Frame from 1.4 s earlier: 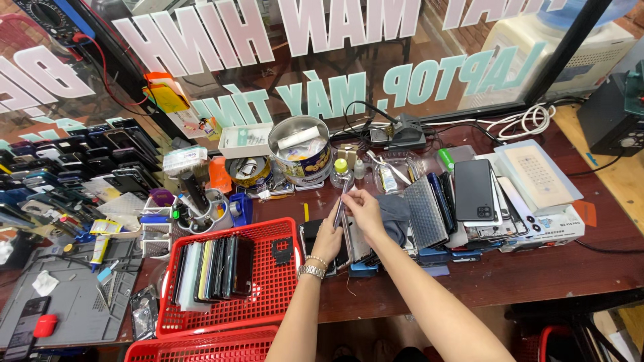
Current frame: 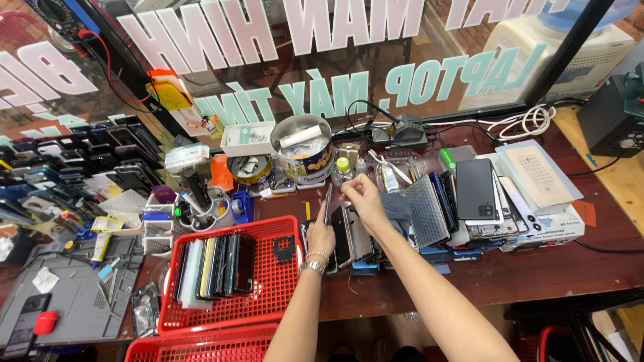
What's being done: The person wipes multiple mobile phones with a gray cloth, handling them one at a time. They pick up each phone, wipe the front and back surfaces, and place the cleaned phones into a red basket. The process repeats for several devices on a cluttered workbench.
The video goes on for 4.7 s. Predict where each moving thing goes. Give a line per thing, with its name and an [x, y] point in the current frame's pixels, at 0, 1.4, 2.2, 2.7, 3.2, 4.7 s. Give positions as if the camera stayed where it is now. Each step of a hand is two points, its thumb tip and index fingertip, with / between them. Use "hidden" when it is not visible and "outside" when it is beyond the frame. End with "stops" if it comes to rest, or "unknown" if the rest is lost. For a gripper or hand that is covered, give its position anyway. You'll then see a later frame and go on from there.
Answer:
gray cloth: [396, 213] [396, 213] [396, 213] [396, 213] [396, 213] [356, 198]
lavender phone: [328, 204] [286, 239] [247, 247] [246, 250] [248, 262] [248, 262]
dark navy phone: [306, 236] [306, 236] [306, 236] [306, 236] [317, 240] [330, 212]
left hand: [328, 229]/[322, 199] [283, 259]/[276, 242] [234, 272]/[230, 269] [239, 264]/[229, 260] [311, 225]/[306, 222] [312, 205]/[334, 201]
right hand: [346, 188]/[348, 189] [281, 229]/[284, 220] [245, 261]/[252, 243] [251, 262]/[253, 254] [325, 204]/[328, 210] [353, 188]/[358, 168]

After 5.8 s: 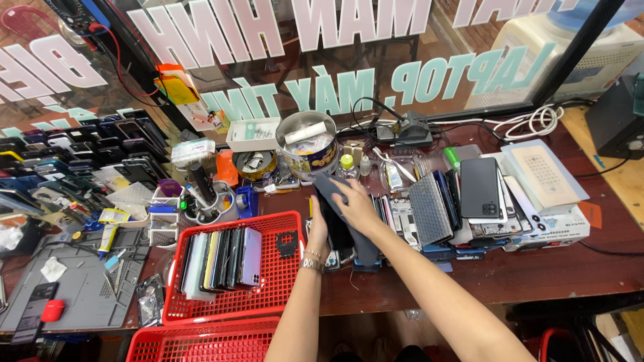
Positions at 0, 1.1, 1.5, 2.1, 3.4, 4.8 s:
gray cloth: [347, 213] [346, 228] [368, 208] [402, 214] stops
dark navy phone: [335, 223] [333, 218] [332, 216] [335, 223] [248, 238] [253, 254]
blue phone: hidden hidden [326, 253] [326, 253] [326, 253] [318, 228]
left hand: [313, 198]/[331, 198] [326, 197]/[341, 197] [317, 201]/[342, 204] [335, 219]/[334, 208] [245, 261]/[235, 247] [332, 244]/[313, 218]
right hand: [336, 196]/[334, 179] [342, 210]/[336, 190] [378, 206]/[365, 183] [343, 197]/[342, 186] [248, 252]/[254, 238] [360, 201]/[359, 193]

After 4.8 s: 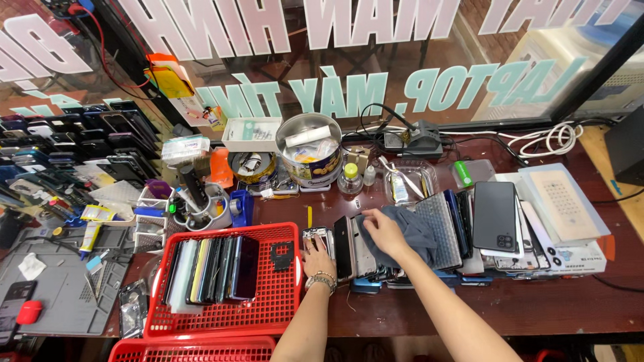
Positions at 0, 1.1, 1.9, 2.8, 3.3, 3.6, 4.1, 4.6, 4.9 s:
gray cloth: [404, 234] [347, 215] [376, 214] [356, 219] [388, 218] [385, 228] [397, 232] stops
blue phone: [318, 244] [356, 198] [359, 238] [323, 210] [337, 214] [337, 220] [312, 225] [255, 246] [259, 254]
left hand: [332, 263]/[314, 235] [335, 212]/[351, 210] [369, 243]/[370, 229] [321, 208]/[326, 204] [331, 212]/[336, 208] [337, 226]/[335, 215] [313, 241]/[305, 228] [252, 267]/[249, 261] [258, 280]/[254, 270]
right hand: [366, 222]/[365, 213] [364, 238]/[350, 215] [378, 205]/[376, 193] [358, 229]/[363, 210] [387, 235]/[387, 213] [369, 223]/[373, 207] [300, 222]/[315, 206] [254, 256]/[263, 240] [258, 268]/[266, 252]

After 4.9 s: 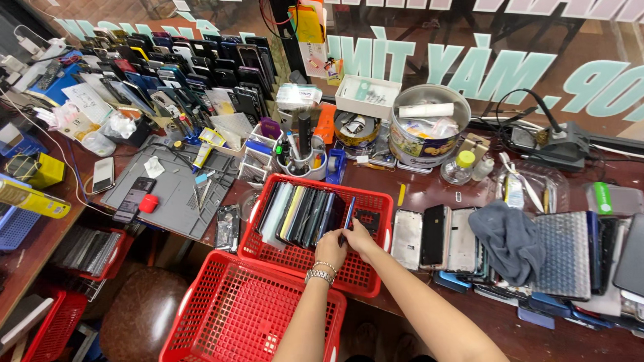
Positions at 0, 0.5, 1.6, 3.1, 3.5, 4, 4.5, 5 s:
gray cloth: [507, 241] [507, 241] [507, 241] [507, 241] [507, 241] [496, 228] [464, 219] [488, 209]
blue phone: [348, 217] [336, 217] [334, 224] stops
teal phone frame: [406, 238] [406, 238] [406, 238] [421, 231] [422, 231] [432, 211] [481, 203] [472, 227]
left hand: [346, 241]/[344, 231] [327, 237]/[326, 230] [432, 212]/[434, 209] [409, 238]/[405, 211] [413, 241]/[411, 225] [424, 203]/[424, 201] [471, 206]/[475, 205] [474, 238]/[471, 234]
right hand: [343, 230]/[352, 217] [334, 231]/[341, 220] [464, 218]/[463, 209] [468, 237]/[466, 229] [468, 241]/[466, 232] [500, 253]/[524, 215] [499, 247]/[490, 223] [521, 228]/[507, 207]

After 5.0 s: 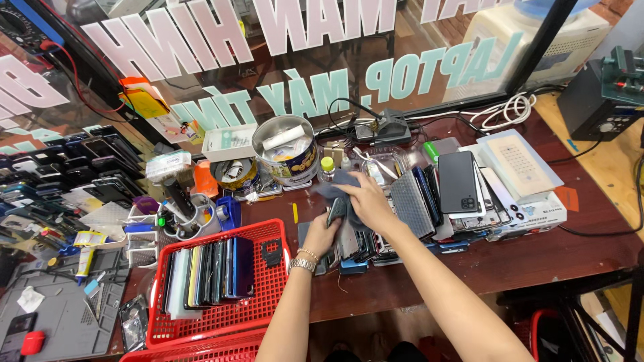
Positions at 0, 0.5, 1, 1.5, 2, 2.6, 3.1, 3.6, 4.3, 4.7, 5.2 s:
gray cloth: [340, 193] [346, 225] [341, 204] [358, 202] [373, 210] [373, 210] [373, 210] [373, 210] [373, 210] [373, 210] [361, 207]
teal phone frame: [334, 212] [316, 214] [318, 218] [321, 217] [256, 234] [243, 249] [238, 247] [244, 263] stops
iridescent blue phone back cover: [306, 247] [306, 247] [306, 247] [306, 247] [306, 247] [306, 247] [306, 247] [306, 247] [310, 234] [307, 217] [320, 210]
small clear parts bag: hidden hidden hidden hidden hidden [309, 255] [309, 255] [309, 255] [311, 240] [313, 231] hidden
left hand: [340, 220]/[339, 218] [315, 204]/[314, 199] [314, 208]/[318, 206] [320, 218]/[311, 208] [261, 248]/[250, 239] [243, 270]/[238, 263] [234, 259]/[226, 255] [292, 224]/[288, 218] [312, 246]/[296, 237] [306, 222]/[301, 215] [304, 202]/[332, 200]
right hand: [355, 198]/[340, 187] [345, 211]/[339, 198] [349, 214]/[339, 201] [351, 207]/[351, 199] [265, 244]/[256, 246] [245, 261]/[241, 266] [244, 259]/[240, 261] [307, 216]/[302, 214] [328, 218]/[323, 217] [336, 203]/[331, 199] [368, 235]/[364, 207]

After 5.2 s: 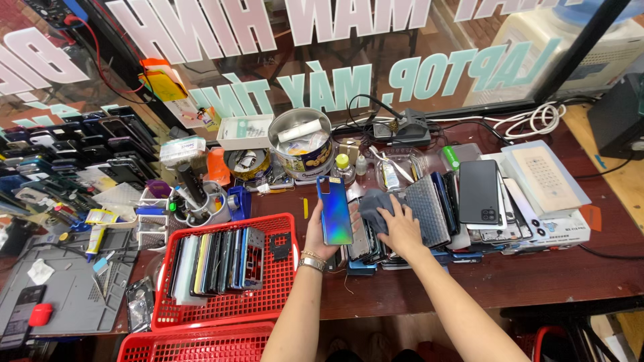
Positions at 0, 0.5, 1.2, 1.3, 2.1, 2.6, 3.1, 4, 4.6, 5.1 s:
gray cloth: [375, 208] [344, 201] [384, 195] [379, 206] [399, 210] stops
iridescent blue phone back cover: [335, 210] [345, 230] [340, 213] [340, 211] [351, 198] [325, 202] [297, 207] [280, 221] [257, 241] [243, 241]
small clear parts bag: hidden hidden hidden hidden [328, 219] [307, 219] [274, 254] [276, 246] [278, 241] hidden
left hand: [318, 200]/[347, 200] [331, 201]/[349, 197] [319, 204]/[346, 198] [325, 205]/[343, 198] [322, 220]/[323, 202] [303, 224]/[301, 214] [273, 258]/[268, 254] [271, 228]/[275, 224] [253, 250]/[254, 247] [243, 253]/[243, 250]
right hand: [381, 239]/[379, 209] [348, 232]/[341, 211] [383, 216]/[382, 198] [371, 219]/[375, 199] [368, 210]/[358, 199] [343, 213]/[334, 201] [314, 214]/[306, 207] [295, 231]/[291, 222] [259, 256]/[263, 254] [280, 245]/[277, 234]

